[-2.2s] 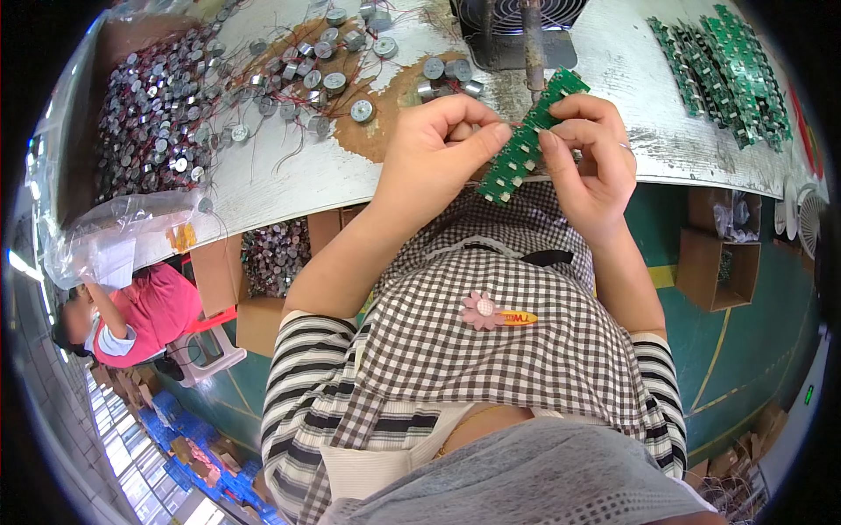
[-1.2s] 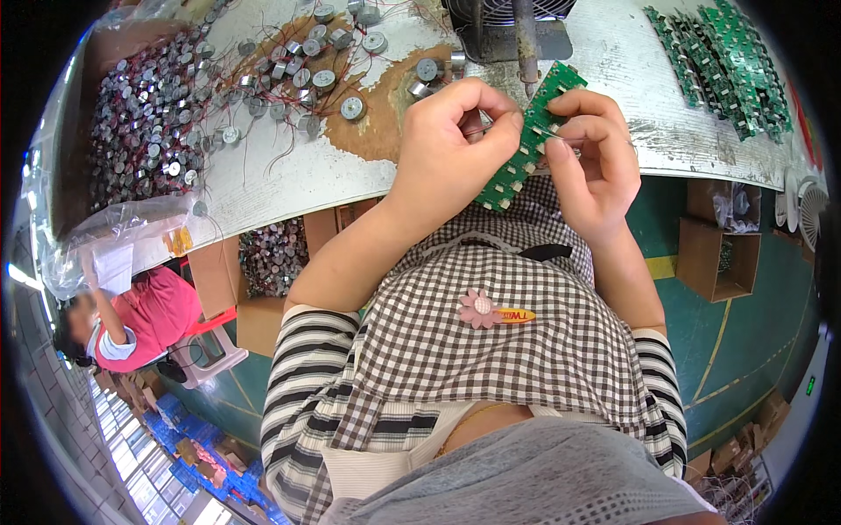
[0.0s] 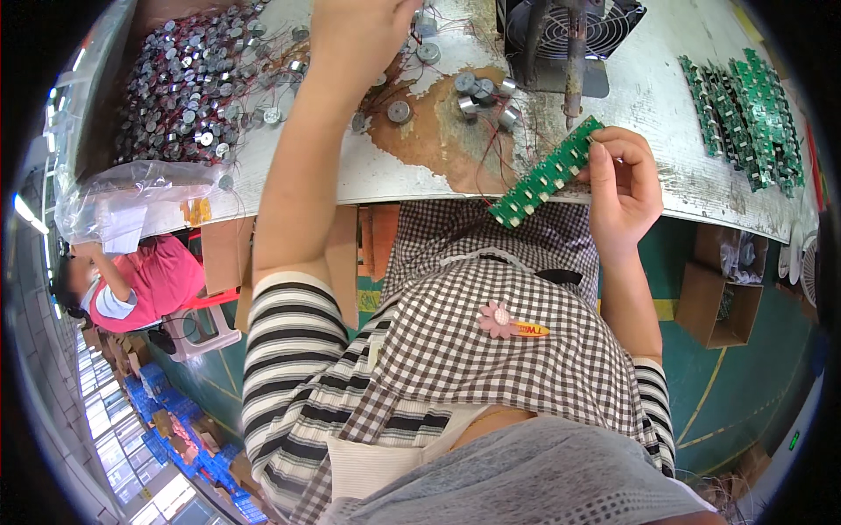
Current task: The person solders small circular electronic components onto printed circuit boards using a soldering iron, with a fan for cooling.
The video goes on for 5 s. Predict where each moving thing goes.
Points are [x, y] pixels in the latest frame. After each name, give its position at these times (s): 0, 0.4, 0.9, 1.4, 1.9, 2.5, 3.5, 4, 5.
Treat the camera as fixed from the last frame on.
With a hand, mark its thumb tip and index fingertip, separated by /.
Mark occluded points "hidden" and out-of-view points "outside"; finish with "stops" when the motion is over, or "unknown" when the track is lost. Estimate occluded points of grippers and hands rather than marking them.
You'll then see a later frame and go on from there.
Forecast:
thin solder wire: hidden hidden hidden hidden hidden hidden [567, 155] [573, 136] [564, 147]
left hand: [409, 7]/outside [409, 4]/[408, 5] [368, 14]/[391, 18] [355, 49]/[389, 53] [371, 67]/[352, 48] [382, 44]/[388, 41] [546, 141]/[540, 140] [552, 127]/[545, 131] [546, 146]/[539, 146]
right hand: [595, 148]/[600, 147] [590, 146]/[596, 147] [589, 144]/[595, 145] [586, 145]/[594, 146] [586, 147]/[594, 148] [586, 145]/[594, 147] [573, 161]/[580, 157] [578, 147]/[587, 143] [571, 155]/[578, 152]

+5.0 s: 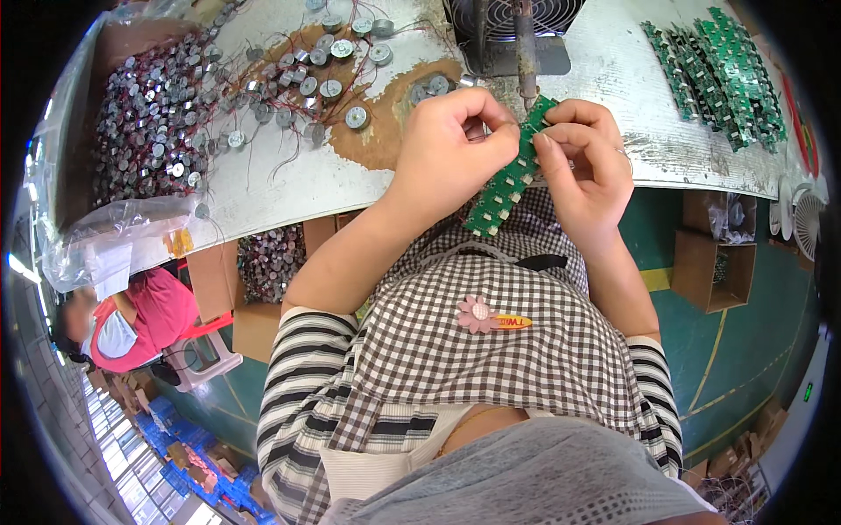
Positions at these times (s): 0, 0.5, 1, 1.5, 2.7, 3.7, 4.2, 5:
green circuit board strip: [513, 168] [511, 169] [522, 163] [552, 164] [656, 143] [598, 159] [587, 163] [524, 174]
left hand: [513, 131]/[506, 132] [514, 132]/[508, 133] [385, 108]/[354, 105] [393, 104]/[367, 79] [425, 124]/[353, 56] [356, 80]/[355, 86] [473, 135]/[462, 138] [468, 137]/[465, 131]
right hand: [541, 137]/[548, 133] [542, 137]/[547, 132] [556, 123]/[560, 122] [589, 127]/[591, 129] [677, 129]/[674, 126] [648, 126]/[647, 135] [629, 126]/[628, 132] [567, 137]/[575, 141]

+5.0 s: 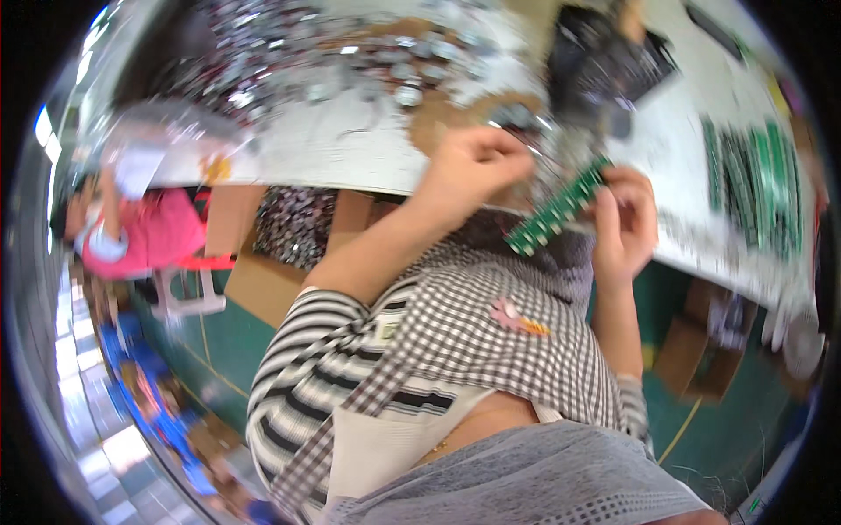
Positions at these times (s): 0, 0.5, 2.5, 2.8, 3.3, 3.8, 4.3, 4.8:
green circuit board strip: [560, 209] [547, 206] [547, 210] [530, 218] [493, 182] [488, 176] [494, 156] [488, 132]
left hand: [528, 165]/[526, 161] [552, 178]/[547, 168] [517, 119]/[524, 84] [495, 231]/[518, 216] [483, 144]/[493, 154] [480, 132]/[490, 147] [478, 121]/[501, 140] [482, 128]/[492, 138]
right hand: [602, 191]/[606, 196] [582, 199]/[588, 201] [592, 186]/[595, 190] [580, 195]/[583, 184] [496, 191]/[498, 177] [494, 162]/[496, 150] [508, 158]/[513, 147] [512, 151]/[507, 165]

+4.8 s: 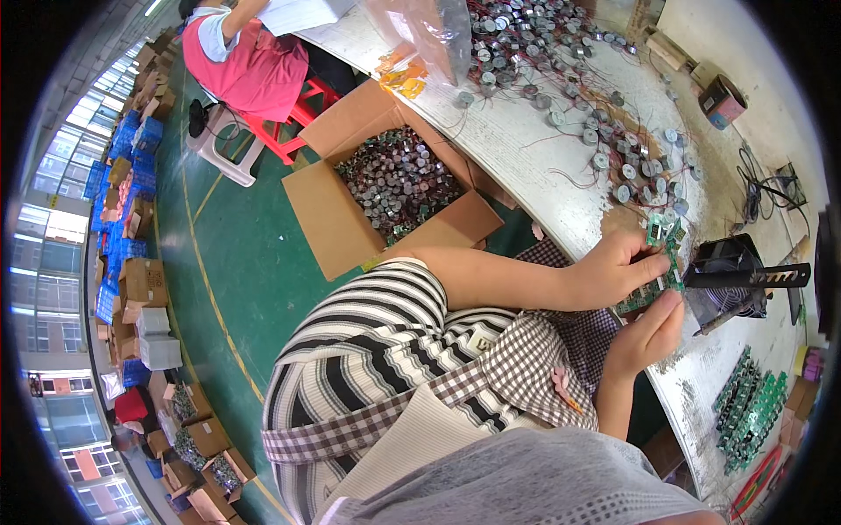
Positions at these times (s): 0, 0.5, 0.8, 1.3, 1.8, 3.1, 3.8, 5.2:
green circuit board strip: [661, 266] [651, 272] [656, 258] [586, 237] hidden hidden hidden hidden
green circuit board strip: hidden hidden hidden hidden hidden [711, 422] [693, 385] [670, 324]
left hand: [666, 264]/[660, 272] [655, 255]/[660, 261] [655, 261]/[663, 272] [579, 265]/[582, 261] [378, 111]/[384, 114] [631, 346]/[639, 338] [646, 380]/[641, 386] [639, 362]/[637, 349]
right hand: [667, 292]/[648, 294] [649, 294]/[655, 291] [662, 292]/[658, 284] [632, 300]/[630, 291] [636, 319]/[638, 308] [717, 439]/[723, 448] [680, 408]/[677, 404] [632, 354]/[643, 347]

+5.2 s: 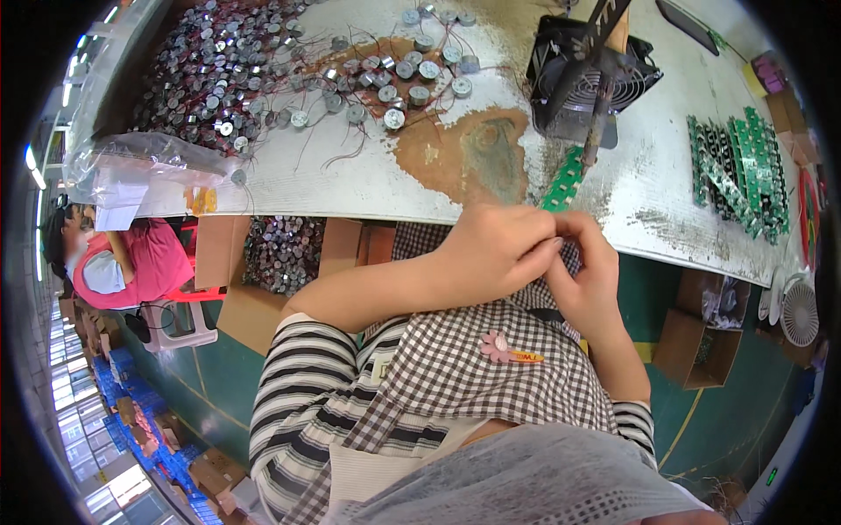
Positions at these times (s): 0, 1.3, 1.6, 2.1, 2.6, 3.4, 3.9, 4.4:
green circuit board strip: [564, 184] [622, 164] [623, 165] [618, 159] [623, 155] [627, 156] [628, 158] [628, 147]
round silver component with wires: hidden hidden [448, 49] [477, 239] [601, 204] [608, 204] [605, 205] hidden
left hand: [556, 253]/[543, 242] [451, 38]/[432, 33] [444, 34]/[433, 35] [531, 192]/[528, 199] [565, 192]/[562, 192] [569, 186]/[566, 189] [566, 191]/[565, 189] [573, 176]/[566, 178]
right hand: [550, 245]/[556, 230] [612, 197]/[612, 199] [610, 199]/[609, 201] [595, 198]/[601, 198] [592, 206]/[604, 211] [591, 205]/[604, 208] [592, 209]/[604, 213] [594, 193]/[606, 201]

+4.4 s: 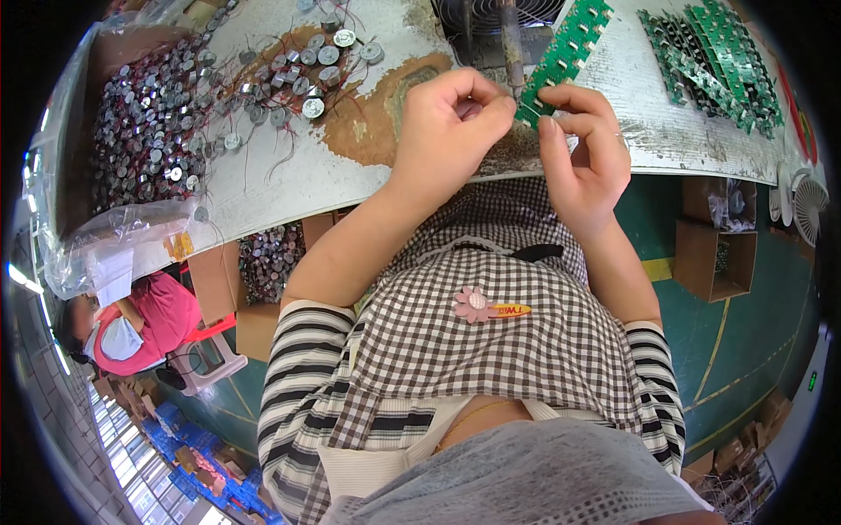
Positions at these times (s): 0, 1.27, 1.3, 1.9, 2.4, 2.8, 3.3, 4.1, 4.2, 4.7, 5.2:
green circuit board strip: [565, 55] [557, 91] [560, 93] [557, 94] [561, 88] [554, 87] stops
round silver component with wires: hidden hidden hidden hidden hidden [437, 188] hidden hidden hidden [568, 148] [568, 144]
left hand: [511, 106]/[505, 110] [325, 22]/[329, 19] [327, 21]/[332, 19] [346, 58]/[374, 62] [399, 88]/[399, 98] [471, 128]/[477, 126] [494, 125]/[486, 115] [501, 119]/[503, 122] [499, 116]/[504, 119] [499, 123]/[501, 124] [502, 114]/[502, 111]

